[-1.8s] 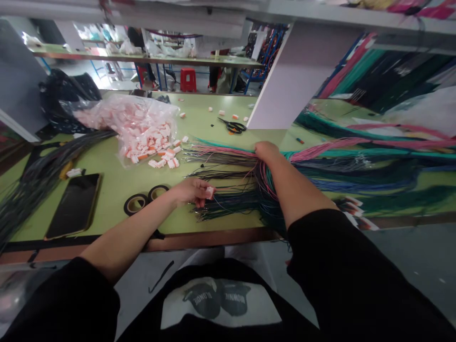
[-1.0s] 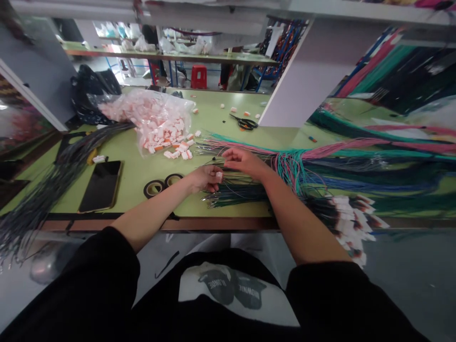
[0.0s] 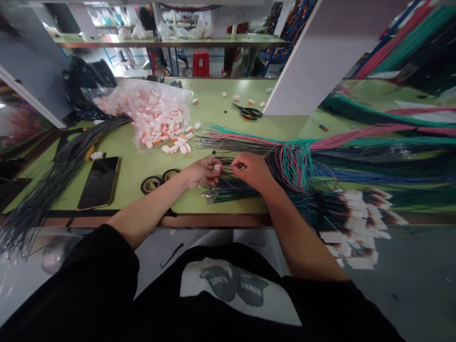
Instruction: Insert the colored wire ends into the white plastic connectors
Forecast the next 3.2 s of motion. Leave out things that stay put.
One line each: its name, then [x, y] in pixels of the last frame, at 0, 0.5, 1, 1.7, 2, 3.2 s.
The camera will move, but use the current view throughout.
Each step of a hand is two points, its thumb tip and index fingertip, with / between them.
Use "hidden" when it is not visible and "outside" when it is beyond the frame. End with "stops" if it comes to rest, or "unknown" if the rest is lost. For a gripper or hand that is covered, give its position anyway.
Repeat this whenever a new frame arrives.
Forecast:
white plastic connector: [217, 168] [218, 170] [220, 163] [250, 137] [266, 134] [274, 133]
left hand: [224, 173]/[220, 166] [224, 174]/[221, 168] [225, 169]/[224, 163] [254, 147]/[256, 147] [270, 151]/[272, 159] [244, 149]/[248, 170]
right hand: [234, 166]/[232, 170] [230, 169]/[227, 172] [224, 169]/[221, 163] [252, 159]/[244, 158] [280, 156]/[274, 146] [209, 155]/[201, 155]

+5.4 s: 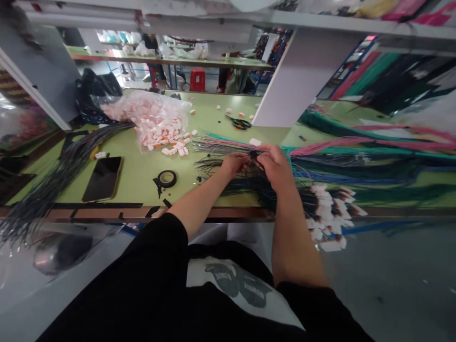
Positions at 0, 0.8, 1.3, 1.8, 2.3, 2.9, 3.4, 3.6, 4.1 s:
white plastic connector: [255, 143] [265, 144] [267, 143] [257, 143] [279, 143] [265, 148] [248, 146] [250, 141] hidden
black tape roll: hidden [254, 161] [257, 160] [249, 147] [266, 163] [258, 161] [273, 164] [280, 166] [301, 171]
left hand: [249, 158]/[249, 159] [250, 161]/[256, 161] [252, 154]/[252, 159] [257, 155]/[249, 159] [264, 164]/[261, 158] [256, 159]/[261, 160] [245, 157]/[245, 164] [249, 155]/[249, 161] [278, 180]/[274, 176]

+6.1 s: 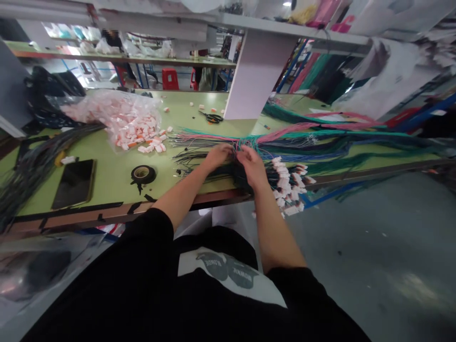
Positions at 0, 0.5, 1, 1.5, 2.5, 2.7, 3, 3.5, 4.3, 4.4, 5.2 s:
white plastic connector: hidden hidden hidden [151, 148] [192, 164] [193, 164] [195, 166] [195, 169] stops
right hand: [238, 151]/[236, 142] [218, 177]/[217, 178] [214, 177]/[212, 176] [214, 176]/[215, 180] [202, 173]/[198, 175] [205, 171]/[202, 172] [205, 171]/[203, 173] [206, 172]/[204, 175] [205, 175]/[203, 180] [205, 176]/[203, 180] [203, 179]/[201, 182]

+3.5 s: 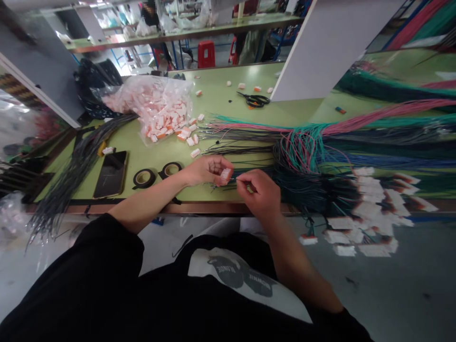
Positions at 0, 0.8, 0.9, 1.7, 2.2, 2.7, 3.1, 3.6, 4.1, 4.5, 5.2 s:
white plastic connector: [226, 175] [225, 175] [224, 176] [225, 179] [227, 178] [225, 182] [223, 197] [224, 194] [224, 194] [228, 180] [229, 178]
dark green wire: [236, 181] [234, 183] [234, 184] [232, 185] [234, 184] [231, 188] [244, 201] [244, 200] [245, 200] hidden hidden
dark green wire: hidden hidden hidden hidden hidden hidden [254, 170] [241, 174] [251, 174] [236, 182] [242, 184]
left hand: [228, 185]/[231, 169] [227, 187]/[231, 172] [227, 187]/[231, 172] [227, 191]/[231, 175] [229, 191]/[233, 174] [227, 194]/[231, 181] [222, 206]/[226, 198] [222, 204]/[229, 195] [222, 203]/[228, 196] [229, 193]/[235, 177] [229, 191]/[236, 174]
right hand: [240, 179]/[236, 183] [238, 183]/[234, 188] [238, 184]/[234, 189] [235, 186]/[232, 190] [236, 184]/[234, 188] [234, 188]/[230, 193] [259, 171]/[257, 174] [250, 173]/[246, 175] [255, 175]/[250, 177] [239, 184]/[232, 184] [247, 188]/[243, 192]

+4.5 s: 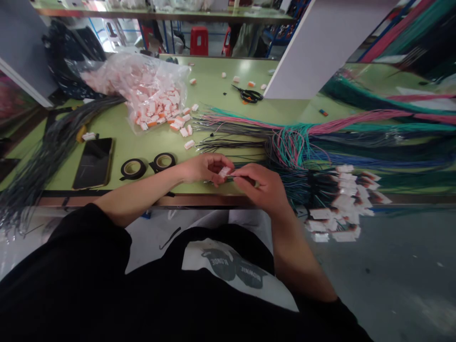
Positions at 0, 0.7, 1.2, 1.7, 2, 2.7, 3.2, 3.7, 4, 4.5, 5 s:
white plastic connector: [224, 172] [225, 170] [225, 172] [226, 176] [221, 183] [220, 187] [225, 171] [225, 170] [224, 173] [224, 177] [224, 177]
dark blue wire: hidden hidden hidden hidden hidden [254, 159] [237, 173] [233, 174] [229, 172] [229, 175] hidden
left hand: [225, 185]/[231, 169] [225, 183]/[232, 167] [228, 183]/[232, 168] [227, 184]/[232, 173] [220, 193]/[228, 184] [218, 196]/[226, 188] [225, 184]/[230, 166] [229, 182]/[231, 167] [226, 179]/[231, 170] [226, 183]/[232, 175] [225, 186]/[230, 173]
right hand: [236, 176]/[228, 177] [242, 180]/[237, 185] [236, 181]/[232, 183] [231, 180]/[228, 184] [248, 167]/[242, 169] [253, 157]/[249, 154] [240, 173]/[236, 176] [236, 175]/[231, 178] [231, 173]/[226, 176] [229, 177]/[226, 182] [245, 145]/[240, 148]

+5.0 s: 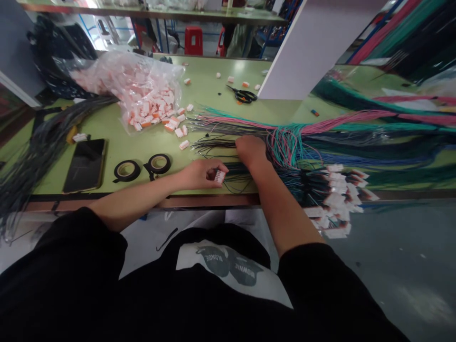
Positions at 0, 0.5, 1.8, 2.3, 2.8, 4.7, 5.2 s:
white plastic connector: [219, 177] [216, 163] [216, 160] [216, 161] [218, 162] stops
black wire: [236, 145] [230, 142] [225, 162] [223, 163] [226, 163] hidden hidden
left hand: [221, 187]/[225, 173] [223, 172]/[221, 157] [218, 167]/[219, 155] [219, 168]/[221, 156] [221, 167]/[223, 157] [223, 171]/[225, 162] [223, 171]/[224, 161]
right hand: [240, 145]/[236, 148] [234, 143]/[230, 143] [228, 163]/[226, 167] [225, 164]/[222, 168] [228, 165]/[226, 169] [235, 122]/[233, 119] [241, 130]/[237, 132]

